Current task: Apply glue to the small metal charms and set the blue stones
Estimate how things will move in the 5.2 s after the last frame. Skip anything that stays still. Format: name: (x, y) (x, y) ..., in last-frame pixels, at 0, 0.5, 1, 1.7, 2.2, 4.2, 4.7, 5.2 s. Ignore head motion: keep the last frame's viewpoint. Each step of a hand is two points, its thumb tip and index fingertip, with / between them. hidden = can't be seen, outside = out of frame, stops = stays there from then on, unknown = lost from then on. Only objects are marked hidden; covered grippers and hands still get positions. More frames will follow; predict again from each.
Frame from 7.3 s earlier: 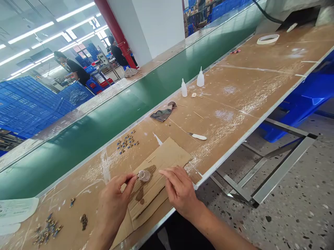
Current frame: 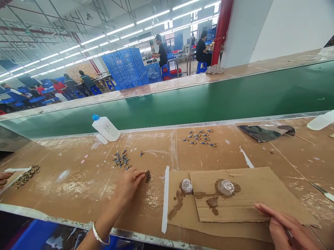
tiny bronze ring: (147, 174) (149, 181) (153, 194) stops
tiny bronze ring: hidden hidden hidden hidden (147, 181) (149, 202) stops
left hand: (142, 173)/(145, 175) (147, 183)/(150, 186) (150, 194)/(151, 202) (150, 200)/(155, 201) (145, 184)/(148, 184) (145, 211)/(152, 205) (128, 193)/(131, 188) (130, 169)/(133, 169)

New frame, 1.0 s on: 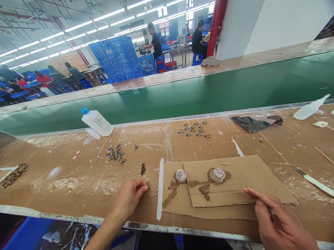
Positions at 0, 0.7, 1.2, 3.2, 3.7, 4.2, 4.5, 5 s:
small metal charm with blue stone: hidden hidden hidden hidden hidden (122, 161) (137, 166) (205, 172)
tiny bronze ring: hidden hidden (142, 174) (144, 193) stops
left hand: (145, 186)/(146, 193) (144, 191)/(149, 191) (139, 177)/(142, 176) (139, 202)/(146, 196) (122, 185)/(126, 181) (124, 163)/(126, 163) (136, 169)/(134, 167) (208, 175)/(199, 171)

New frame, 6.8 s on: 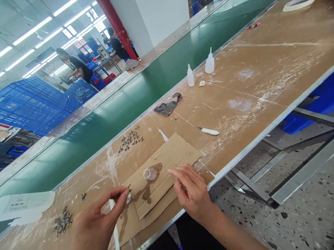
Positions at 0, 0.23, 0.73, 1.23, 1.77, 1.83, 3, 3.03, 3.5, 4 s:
small metal charm with blue stone: (129, 188) (95, 229) outside outside outside outside (99, 247) (99, 246) (98, 247) (86, 213)
tiny bronze ring: (102, 248) (102, 248) (102, 248) (102, 248) (102, 248) (102, 248) (103, 246) (103, 246) (102, 246) (90, 210)
left hand: (127, 193)/(124, 194) (92, 236)/(90, 236) outside outside outside outside (98, 247)/outside (98, 246)/outside (96, 246)/outside (83, 216)/(86, 215)
right hand: (180, 177)/(168, 171) (178, 182)/(165, 177) (173, 186)/(165, 181) (175, 185)/(167, 179) (175, 186)/(166, 177) (175, 186)/(166, 177) (171, 183)/(162, 179) stops

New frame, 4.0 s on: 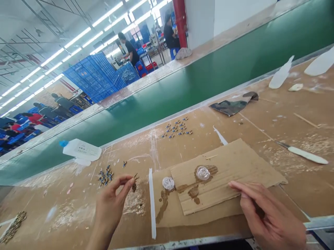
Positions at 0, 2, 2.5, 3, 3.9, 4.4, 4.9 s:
small metal charm with blue stone: hidden (107, 171) (113, 180) (111, 189) (160, 189) (199, 169) (212, 167)
left hand: (135, 179)/(134, 179) (112, 173)/(109, 172) (114, 181)/(113, 179) (110, 192)/(111, 190) (161, 200)/(157, 190) (201, 173)/(196, 171) (214, 171)/(208, 170)

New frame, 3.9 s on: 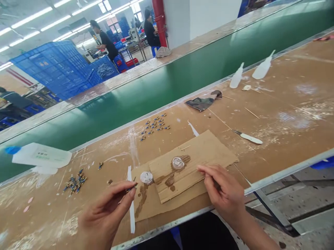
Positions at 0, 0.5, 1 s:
small metal charm with blue stone: (134, 185) (172, 160) (182, 158)
left hand: (134, 195)/(131, 187) (173, 163)/(170, 163) (183, 161)/(179, 160)
right hand: (208, 175)/(198, 169) (214, 173)/(207, 163) (217, 172)/(209, 162)

